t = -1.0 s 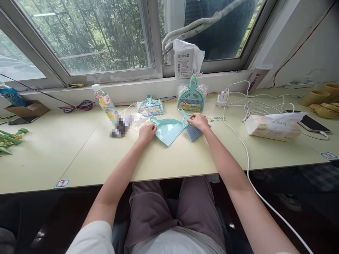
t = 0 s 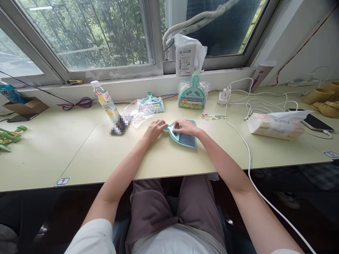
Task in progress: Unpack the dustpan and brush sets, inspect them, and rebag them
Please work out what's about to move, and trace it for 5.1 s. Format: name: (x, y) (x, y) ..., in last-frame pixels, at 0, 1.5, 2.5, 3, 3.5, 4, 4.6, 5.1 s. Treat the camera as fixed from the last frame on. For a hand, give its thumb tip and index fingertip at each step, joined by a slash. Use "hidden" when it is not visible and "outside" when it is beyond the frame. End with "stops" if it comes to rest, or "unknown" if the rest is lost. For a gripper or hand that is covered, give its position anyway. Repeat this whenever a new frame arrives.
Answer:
teal dustpan: (181, 136) (181, 136) (162, 121) (162, 122) (162, 117) (161, 116) (166, 117) (166, 117)
teal hand brush: (183, 137) (184, 136) (163, 121) (163, 122) (163, 117) (162, 116) (166, 116) (166, 117)
colorful paper label: (213, 117) (213, 117) (216, 115) (185, 117) (168, 115) (167, 118) (169, 120) (169, 120)
left hand: (162, 128)/(168, 127) (164, 131)/(169, 132) (160, 123)/(156, 118) (159, 123)/(156, 118) (163, 121)/(157, 115) (162, 123)/(157, 116) (165, 124)/(159, 114) (164, 124)/(159, 114)
right hand: (173, 131)/(176, 129) (174, 131)/(176, 130) (199, 121)/(201, 115) (180, 125)/(175, 125) (171, 124)/(164, 120) (170, 120)/(166, 119) (170, 121)/(170, 119) (170, 122)/(170, 121)

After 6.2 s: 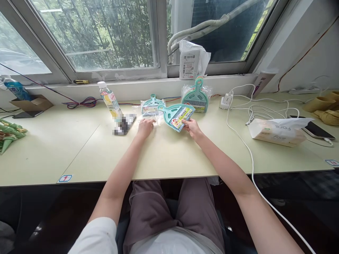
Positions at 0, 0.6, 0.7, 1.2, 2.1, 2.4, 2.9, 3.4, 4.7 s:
teal dustpan: (178, 116) (172, 122) (171, 122) (171, 120) (173, 118) (175, 115) (172, 115) (176, 113) (173, 115)
teal hand brush: (178, 116) (172, 122) (171, 122) (171, 120) (173, 118) (175, 115) (172, 114) (176, 112) (173, 114)
colorful paper label: (182, 118) (176, 123) (176, 123) (176, 121) (177, 120) (178, 117) (176, 118) (179, 116) (177, 119)
clear plastic bag: (148, 118) (146, 114) (147, 113) (151, 110) (157, 109) (160, 105) (165, 103) (169, 105) (168, 107)
left hand: (153, 127)/(157, 125) (149, 124)/(149, 122) (147, 124)/(148, 124) (149, 120)/(150, 119) (161, 122)/(163, 120) (146, 112)/(130, 109) (157, 116)/(159, 113) (167, 120)/(169, 118) (167, 123)/(170, 121)
right hand: (182, 120)/(182, 119) (177, 125)/(177, 123) (176, 126)/(176, 123) (176, 124)/(176, 121) (175, 123)/(176, 120) (176, 120)/(178, 118) (174, 120)/(176, 119) (177, 119)/(179, 117) (174, 120)/(177, 119)

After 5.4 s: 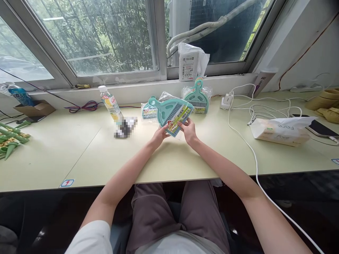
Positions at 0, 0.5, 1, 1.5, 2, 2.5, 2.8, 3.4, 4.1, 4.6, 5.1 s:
teal dustpan: (174, 114) (172, 115) (163, 120) (164, 121) (174, 115) (171, 115) (159, 112) (169, 119) (174, 122) (174, 122) (176, 116)
teal hand brush: (174, 114) (172, 114) (163, 120) (164, 120) (174, 114) (171, 114) (159, 112) (169, 118) (174, 121) (174, 121) (176, 115)
colorful paper label: (179, 119) (177, 119) (170, 124) (170, 124) (178, 119) (176, 120) (165, 115) (172, 123) (177, 126) (176, 128) (177, 122)
clear plastic bag: (172, 110) (171, 112) (163, 118) (164, 119) (174, 113) (172, 115) (161, 112) (170, 120) (175, 123) (174, 123) (176, 117)
left hand: (169, 124)/(170, 121) (146, 116)/(161, 113) (149, 115)/(163, 114) (161, 121)/(168, 120) (163, 121)/(165, 114) (165, 125)/(164, 118) (155, 123)/(158, 116) (159, 127)/(163, 121) (168, 133)/(170, 127) (166, 132)/(167, 125) (168, 126)/(168, 118)
right hand: (177, 121)/(180, 118) (176, 122)/(179, 118) (171, 127)/(172, 121) (172, 127)/(171, 123) (177, 121)/(179, 119) (179, 117)/(179, 119) (189, 116)/(189, 107) (187, 115)/(184, 114) (189, 115)/(188, 116) (184, 119)/(185, 113) (187, 115)/(188, 113)

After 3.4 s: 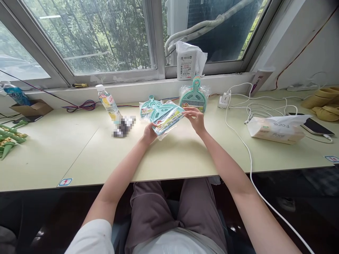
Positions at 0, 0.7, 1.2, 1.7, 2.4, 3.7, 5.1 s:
teal dustpan: (167, 118) (172, 121) (172, 120) (174, 115) (171, 113) (177, 114) (166, 118)
teal hand brush: (167, 117) (172, 120) (172, 120) (174, 114) (171, 113) (177, 114) (166, 118)
clear plastic bag: (168, 119) (173, 122) (173, 122) (174, 116) (171, 115) (177, 115) (166, 119)
left hand: (157, 126)/(161, 120) (166, 132)/(168, 126) (164, 131)/(165, 124) (165, 125)/(166, 116) (162, 123)/(161, 120) (147, 120)/(143, 113) (152, 124)/(149, 118)
right hand: (184, 114)/(182, 112) (187, 113)/(186, 115) (182, 118)/(183, 111) (185, 114)/(186, 111) (183, 114)/(184, 112) (184, 117)/(185, 116) (176, 121)/(177, 118)

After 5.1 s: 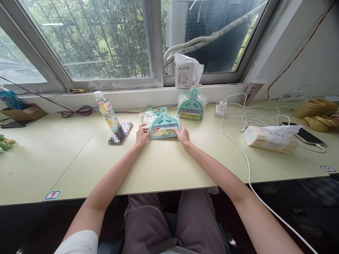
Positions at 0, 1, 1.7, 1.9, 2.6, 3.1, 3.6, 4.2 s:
teal dustpan: (165, 126) (155, 115) (148, 113) stops
teal hand brush: (165, 126) (155, 115) (148, 113) stops
colorful paper label: (165, 132) (157, 122) (150, 119) (151, 119) (151, 120) (151, 120) (151, 120) hidden
clear plastic bag: (165, 127) (155, 116) (148, 113) stops
teal dustpan: (191, 107) (191, 107) (191, 107) (191, 107) (190, 108) (189, 110) (185, 114) (162, 128)
teal hand brush: (191, 107) (191, 107) (191, 107) (191, 107) (190, 109) (189, 111) (185, 114) (162, 128)
colorful paper label: (190, 115) (190, 115) (190, 115) (190, 115) (188, 115) (186, 118) (183, 121) (164, 136)
clear plastic bag: (192, 106) (192, 106) (192, 106) (192, 106) (190, 108) (189, 110) (186, 114) (163, 129)
left hand: (150, 131)/(147, 125) (148, 125)/(145, 114) (142, 121)/(138, 115) (141, 119)/(137, 112) (167, 144)/(172, 145) (161, 141)/(165, 142) (160, 137)/(163, 137) (156, 129)/(156, 128)
right hand: (174, 129)/(176, 126) (167, 120)/(169, 113) (159, 116)/(159, 110) (165, 116)/(163, 111) (199, 119)/(203, 116) (197, 120)/(199, 118) (193, 120)/(195, 120) (174, 127)/(175, 124)

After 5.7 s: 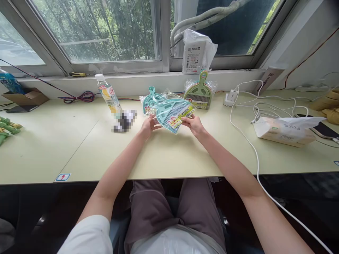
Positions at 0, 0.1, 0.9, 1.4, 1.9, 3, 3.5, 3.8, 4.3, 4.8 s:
teal dustpan: (172, 114) (174, 114) (175, 116) (179, 112) (166, 118) (173, 131) (174, 131) (173, 133) (172, 134) hidden
teal hand brush: (172, 114) (174, 114) (176, 116) (179, 112) (166, 118) (174, 131) (177, 130) (180, 129) (179, 129) (199, 115)
colorful paper label: (181, 117) (182, 116) (189, 115) (192, 112) (190, 115) (219, 121) stops
clear plastic bag: (166, 109) (162, 108) (144, 114) (137, 118) stops
left hand: (152, 111)/(158, 113) (149, 110)/(155, 111) (134, 110)/(136, 110) (152, 111)/(150, 106) (155, 114)/(158, 114) (170, 120)/(168, 128) (171, 123)/(171, 117) stops
right hand: (180, 118)/(183, 114) (180, 118)/(183, 114) (184, 118)/(186, 115) (187, 114)/(190, 112) (187, 117)/(186, 117) (175, 122)/(180, 124) (175, 119)/(178, 120) (177, 119)/(180, 121) (178, 118)/(181, 121) (196, 108)/(195, 114)

